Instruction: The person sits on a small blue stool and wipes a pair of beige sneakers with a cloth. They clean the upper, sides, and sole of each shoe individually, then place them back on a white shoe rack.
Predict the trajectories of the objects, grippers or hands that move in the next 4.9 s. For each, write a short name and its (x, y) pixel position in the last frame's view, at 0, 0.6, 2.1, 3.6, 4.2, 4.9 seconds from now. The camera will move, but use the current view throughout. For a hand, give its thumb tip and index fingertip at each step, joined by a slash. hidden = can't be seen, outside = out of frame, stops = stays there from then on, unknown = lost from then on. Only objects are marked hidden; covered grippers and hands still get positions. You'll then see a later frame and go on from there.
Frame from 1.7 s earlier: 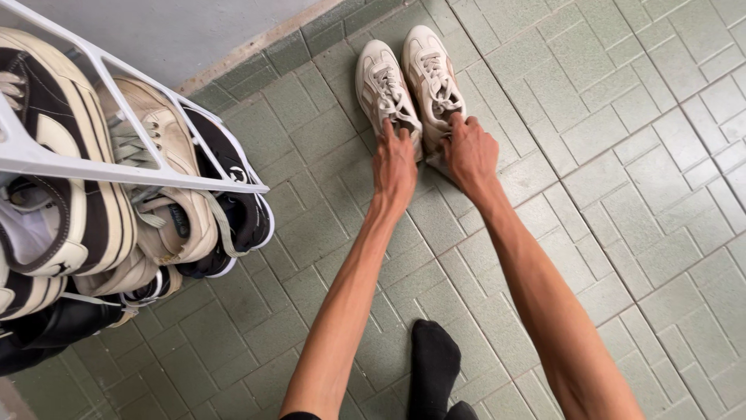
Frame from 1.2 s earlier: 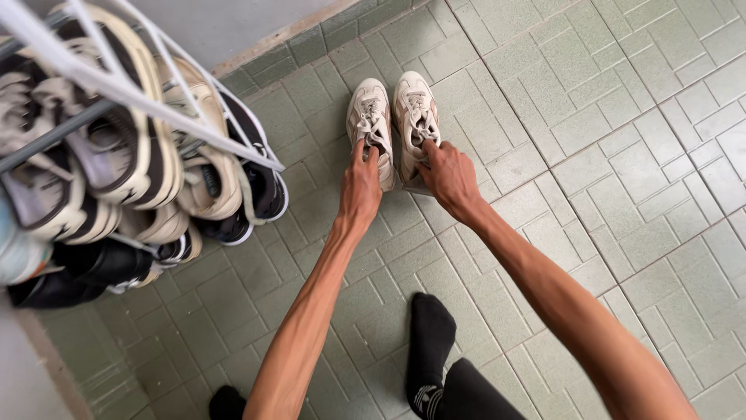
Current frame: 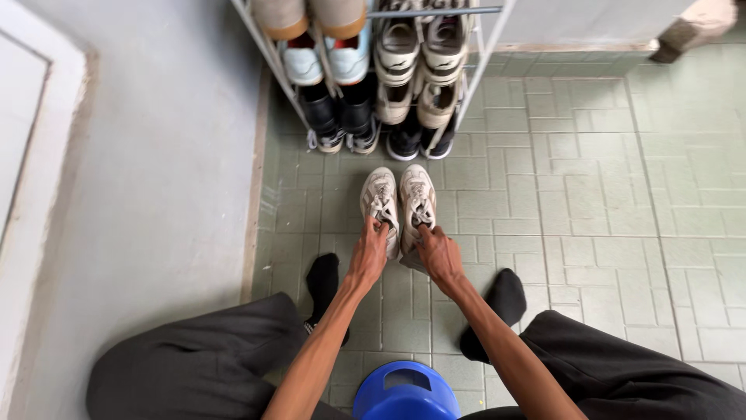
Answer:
beige sneaker: (379, 208) (393, 189) (406, 184) (426, 173) (432, 177) (435, 186)
beige sneaker: (417, 205) (431, 185) (418, 229) stops
gray cloth: (413, 259) (432, 245) (430, 184) (437, 176) (458, 154) (480, 154)
left hand: (381, 241)/(385, 228) (394, 237)/(397, 216) (398, 234)/(388, 229) (411, 234)/(404, 228) (409, 237)/(403, 231) (427, 248)/(411, 217)
right hand: (416, 243)/(421, 232) (442, 236)/(445, 217) (434, 190)/(433, 169) (445, 191)/(442, 168) (458, 179)/(460, 156) (444, 183)/(485, 140)

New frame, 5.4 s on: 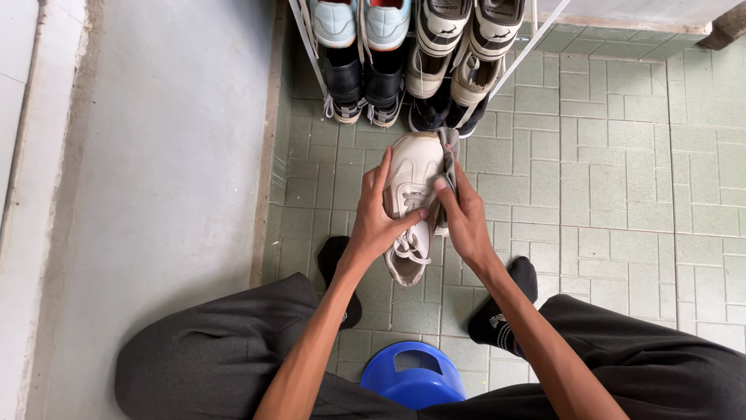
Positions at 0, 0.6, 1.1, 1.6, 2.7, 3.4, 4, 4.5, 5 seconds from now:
beige sneaker: (411, 201) (401, 200) (391, 197) (394, 201) (401, 214) (395, 209) stops
gray cloth: (448, 169) (434, 137) (417, 141) (428, 140) (432, 154) (424, 145) (423, 145) (416, 160) (418, 157)
left hand: (428, 217)/(388, 147) (411, 215)/(383, 151) (406, 215)/(363, 146) (410, 221)/(384, 154) (413, 219)/(377, 156) (410, 216)/(382, 153) (416, 215)/(386, 153) (411, 213)/(385, 155) (412, 219)/(389, 159)
right hand: (440, 185)/(448, 154) (434, 166)/(437, 132) (416, 175)/(414, 146) (432, 163)/(430, 139) (417, 177)/(442, 139) (431, 165)/(431, 140) (433, 155)/(434, 140) (424, 178)/(424, 151) (427, 185)/(426, 154)

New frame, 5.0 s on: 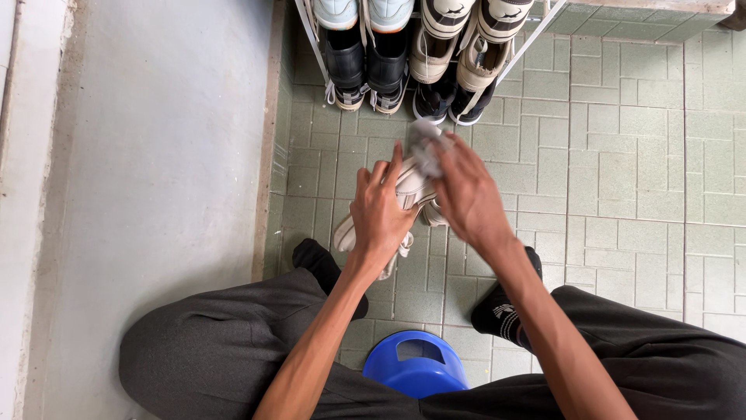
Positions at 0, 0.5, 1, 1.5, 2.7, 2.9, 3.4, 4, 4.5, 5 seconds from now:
beige sneaker: (402, 196) (411, 198) (423, 176) (423, 176) (429, 174) (419, 183) (426, 176) (423, 190) stops
gray cloth: (425, 146) (432, 153) (487, 131) (469, 128) (472, 128) (450, 148) (463, 134) (451, 161) (466, 156) (436, 162)
left hand: (417, 209)/(396, 147) (426, 212)/(410, 143) (416, 207)/(394, 156) (426, 203)/(399, 161) (426, 202)/(398, 164) (419, 198)/(390, 164) (423, 204)/(396, 166) (430, 209)/(411, 161) (433, 216)/(406, 153) (426, 201)/(398, 151)
right hand: (434, 175)/(434, 143) (443, 204)/(429, 148) (483, 173)/(484, 125) (451, 161)/(440, 131) (473, 148)/(468, 127) (432, 180)/(414, 160) (470, 154)/(460, 134) (440, 206)/(420, 153) (457, 193)/(441, 143) (428, 192)/(419, 161)

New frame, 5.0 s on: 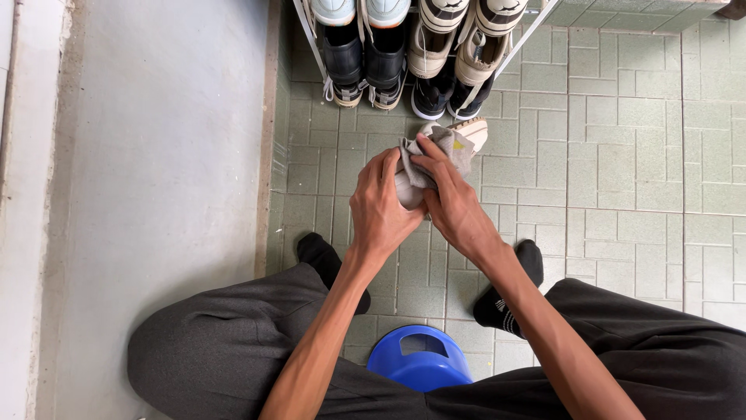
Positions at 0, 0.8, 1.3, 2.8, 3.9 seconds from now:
gray cloth: (436, 156) (430, 147) (431, 147) (452, 175) (443, 145)
left hand: (427, 196)/(398, 146) (432, 202)/(405, 150) (430, 205)/(409, 157) (428, 195)/(415, 150) (428, 188)/(412, 148)
right hand: (429, 187)/(419, 156) (440, 167)/(430, 146) (440, 166)/(435, 147) (449, 197)/(431, 135) (454, 160)/(444, 128)

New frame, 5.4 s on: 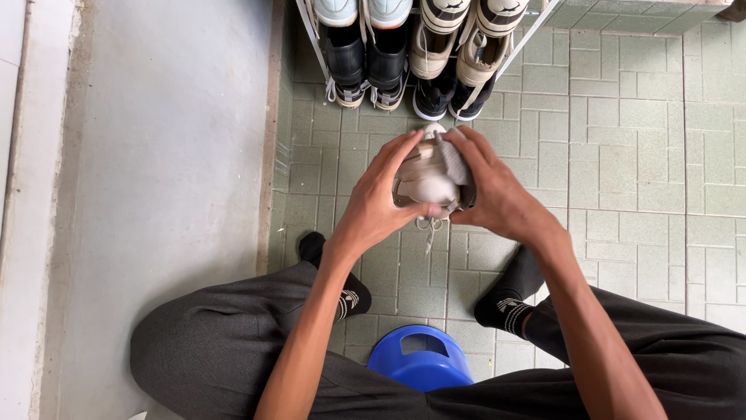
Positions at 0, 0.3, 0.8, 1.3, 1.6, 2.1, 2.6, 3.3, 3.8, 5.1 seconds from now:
beige sneaker: (427, 181) (429, 180) (435, 176) (423, 180) (413, 165) (417, 163) (419, 172) (404, 190) stops
gray cloth: (453, 163) (461, 160) (464, 144) (444, 150) (424, 169) (453, 158) (428, 164) (434, 154) (430, 162) (432, 165)
left hand: (440, 219)/(419, 134) (437, 216)/(417, 133) (437, 205)/(418, 136) (433, 199)/(405, 136) (429, 190)/(396, 131) (426, 188)/(388, 125) (426, 192)/(389, 132) (421, 197)/(392, 131) (429, 201)/(399, 145) (427, 198)/(374, 128)
right hand: (439, 228)/(441, 134) (452, 224)/(453, 126) (470, 147)/(463, 112) (453, 153)/(460, 122) (442, 175)/(448, 158) (462, 166)/(458, 154) (453, 169)/(447, 158) (422, 192)/(420, 179) (432, 182)/(430, 170) (436, 182)/(430, 163)

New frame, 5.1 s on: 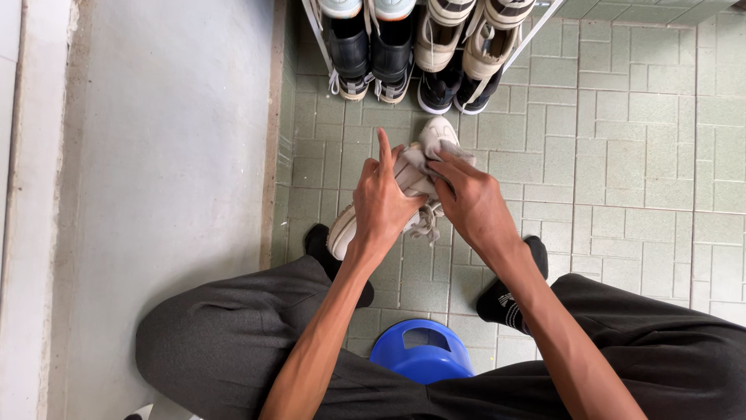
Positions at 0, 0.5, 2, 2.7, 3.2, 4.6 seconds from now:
beige sneaker: (402, 189) (407, 191) (435, 179) (427, 183) (431, 182) (437, 182)
gray cloth: (434, 163) (444, 147) (479, 128) (443, 145) (467, 138) (475, 134)
left hand: (429, 197)/(375, 126) (441, 203)/(389, 127) (413, 199)/(407, 162) (402, 190)/(406, 163) (411, 195)/(411, 165) (415, 198)/(413, 166)
right hand: (437, 180)/(431, 162) (443, 198)/(425, 152) (481, 149)/(489, 116) (448, 175)/(441, 159) (476, 169)/(472, 139) (484, 147)/(478, 135)

